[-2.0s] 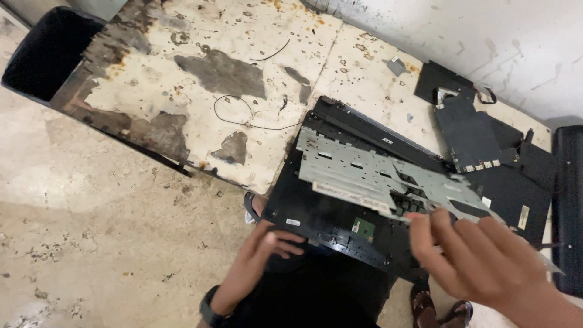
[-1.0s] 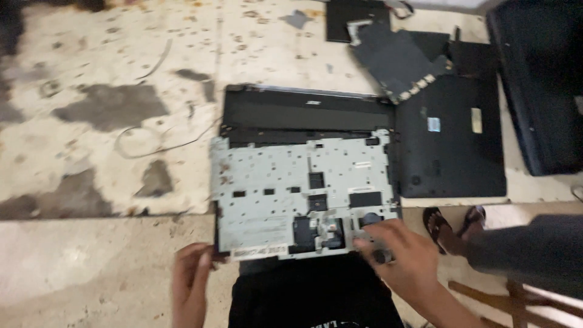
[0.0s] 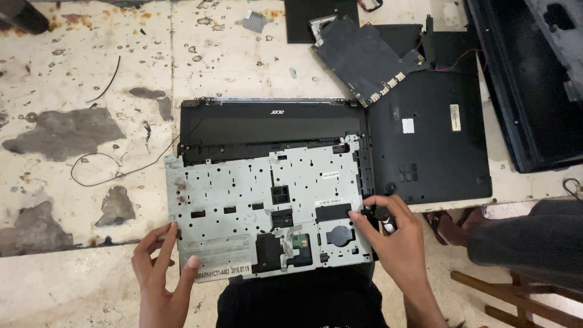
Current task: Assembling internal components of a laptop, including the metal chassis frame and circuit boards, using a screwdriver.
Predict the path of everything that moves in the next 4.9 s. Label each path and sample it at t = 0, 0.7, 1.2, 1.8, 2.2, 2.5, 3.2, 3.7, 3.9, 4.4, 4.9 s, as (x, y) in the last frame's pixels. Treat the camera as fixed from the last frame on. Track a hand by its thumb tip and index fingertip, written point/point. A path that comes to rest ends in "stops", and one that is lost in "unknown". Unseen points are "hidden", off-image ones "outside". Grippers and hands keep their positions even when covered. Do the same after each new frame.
perforated silver metal chassis plate: (271, 210) (276, 207) (281, 204) (287, 202) (290, 198) (300, 194) (293, 185) (292, 181) (279, 181) (278, 179) (279, 173)
black laptop casing: (275, 199) (277, 196) (284, 194) (288, 193) (291, 190) (299, 187) (293, 180) (293, 178) (278, 175) (277, 177) (278, 172)
black and white screwdriver: (385, 220) (388, 222) (391, 223) (406, 226) (414, 227) (413, 227) (411, 226) (408, 228) (394, 235) (400, 191) (365, 139)
left hand: (194, 259)/(176, 226) (209, 251)/(183, 219) (220, 257)/(176, 212) (203, 206)/(177, 160) (205, 201)/(181, 155) (180, 188)/(167, 155) (201, 174)/(191, 135) (200, 168)/(182, 129) (200, 164)/(186, 126) (199, 166)/(183, 121) (203, 157)/(183, 114)
right hand: (355, 216)/(363, 208) (363, 216)/(372, 205) (363, 209)/(379, 204) (378, 227)/(391, 217) (386, 224)/(396, 215) (394, 233)/(397, 215) (382, 226)/(392, 206) (381, 227)/(391, 207) (371, 229)/(381, 202) (379, 189)/(384, 162) (353, 135)/(357, 111)

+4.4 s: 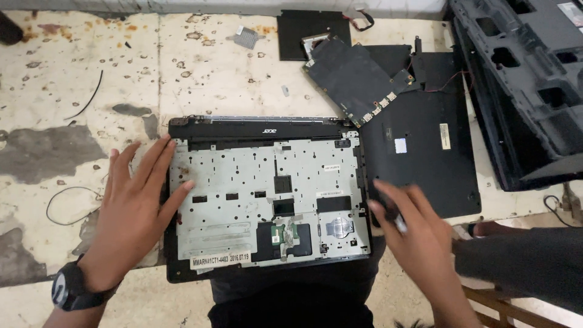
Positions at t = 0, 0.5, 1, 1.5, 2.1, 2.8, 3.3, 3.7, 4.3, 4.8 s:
perforated silver metal chassis plate: (271, 202) (272, 196) (272, 192) (270, 189) (275, 190) (264, 189) (261, 183) (262, 184) (262, 184) (267, 193)
black laptop casing: (269, 199) (269, 192) (269, 189) (267, 186) (272, 189) (260, 187) (258, 181) (259, 183) (260, 183) (264, 192)
black and white screwdriver: (394, 214) (358, 161) (359, 158) (355, 153) (367, 124) hidden hidden hidden (356, 127) hidden
left hand: (188, 190)/(171, 144) (192, 180)/(171, 136) (194, 176)/(175, 130) (192, 165)/(178, 126) (172, 136)/(174, 117) (177, 133)/(178, 117) (170, 132)/(177, 112) (173, 137)/(180, 116) (174, 136)/(180, 116) (178, 141)/(175, 134)
right hand: (372, 211)/(377, 184) (346, 156)/(350, 132) (347, 153)/(350, 130) (358, 158)/(348, 131) (355, 135)/(341, 111) (371, 128)/(349, 118) (384, 114)/(346, 110) (392, 116)/(349, 111) (381, 119)/(346, 111) (370, 238)/(344, 199)

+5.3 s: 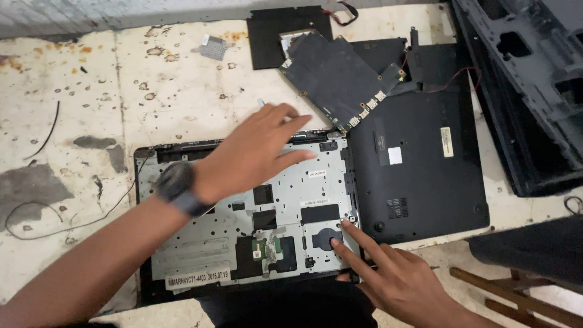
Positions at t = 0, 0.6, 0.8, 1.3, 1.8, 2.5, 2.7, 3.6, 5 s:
perforated silver metal chassis plate: (251, 217) (251, 215) (252, 215) (251, 214) (252, 213) (251, 213) (250, 212) (297, 197) (223, 216)
black laptop casing: (249, 216) (249, 214) (250, 214) (249, 213) (250, 212) (249, 212) (248, 211) (294, 197) (220, 216)
left hand: (311, 158)/(309, 123) (322, 150)/(316, 130) (323, 151)/(316, 131) (321, 152)/(315, 131) (323, 151)/(316, 130) (321, 150)/(315, 130) (320, 148)/(322, 127) (154, 137)/(175, 114) (147, 194)/(129, 149)
right hand: (362, 277)/(336, 241) (363, 274)/(333, 238) (362, 272)/(334, 241) (379, 269)/(343, 241) (377, 265)/(342, 241) (378, 266)/(344, 241) (374, 260)/(343, 238) (382, 231)/(366, 221) unknown

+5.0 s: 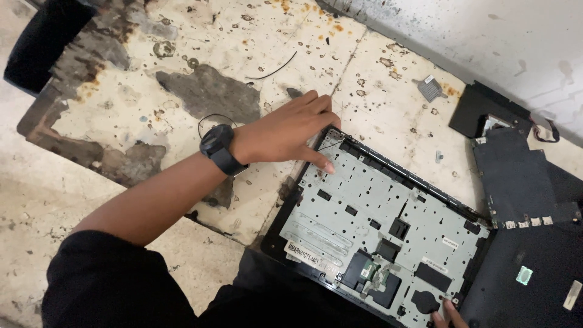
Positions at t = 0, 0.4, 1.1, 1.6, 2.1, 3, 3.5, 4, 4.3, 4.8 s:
black laptop casing: (380, 233) (380, 235) (378, 231) (378, 228) (375, 227) (370, 228) stops
black and white screwdriver: hidden hidden (459, 92) (437, 39) (374, 41) (393, 100) (381, 106) stops
left hand: (333, 176)/(330, 130) (330, 179)/(331, 131) (332, 156)/(333, 132) (331, 161)/(332, 134) (329, 159)/(329, 135) (330, 165)/(326, 136) stops

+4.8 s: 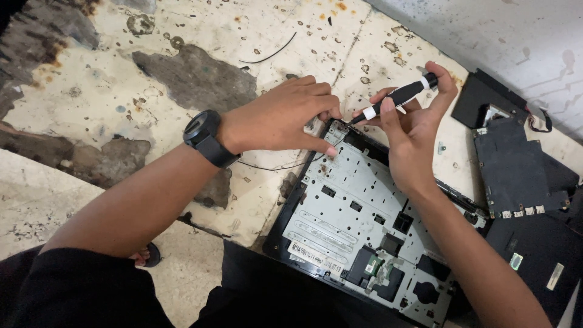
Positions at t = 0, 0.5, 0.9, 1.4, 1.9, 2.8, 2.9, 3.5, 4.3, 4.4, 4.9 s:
black and white screwdriver: (397, 97) (398, 96) (410, 95) (442, 120) (429, 130) (386, 105) (385, 106) (375, 109) (374, 105) (372, 102) (366, 104)
left hand: (335, 160)/(332, 125) (337, 144)/(342, 120) (353, 136)/(354, 128) (358, 135)/(359, 126) (358, 134)/(360, 122) (333, 147)/(340, 123) (334, 147)/(340, 123) (335, 147)/(339, 123) (335, 148)/(334, 125) stops
right hand: (384, 99)/(423, 70) (388, 96)/(425, 66) (400, 97)/(440, 65) (417, 118)/(507, 104) (393, 124)/(494, 122) (359, 117)/(416, 76) (359, 118)/(413, 77) (362, 121)/(397, 77) (353, 122)/(389, 74) (351, 123)/(388, 71) (348, 121)/(380, 70)

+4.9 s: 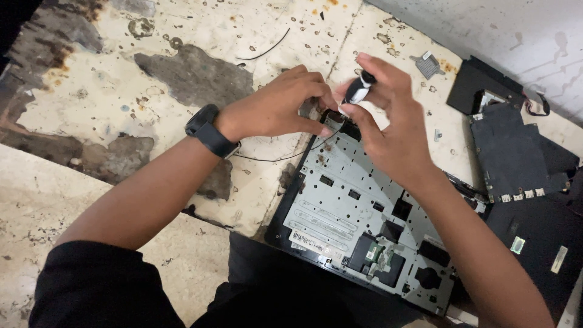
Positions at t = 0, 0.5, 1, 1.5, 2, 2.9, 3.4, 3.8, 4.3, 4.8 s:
black and white screwdriver: (356, 91) (360, 96) (364, 90) (362, 90) (368, 89) (352, 92) (357, 95) (367, 98) (367, 94) (361, 100)
right hand: (340, 109)/(368, 57) (338, 111)/(370, 62) (345, 107)/(379, 60) (345, 106)/(378, 55) (348, 105)/(380, 58) (342, 105)/(358, 62) (346, 108)/(369, 66) (349, 108)/(387, 68) (346, 107)/(387, 63) (342, 111)/(376, 74)

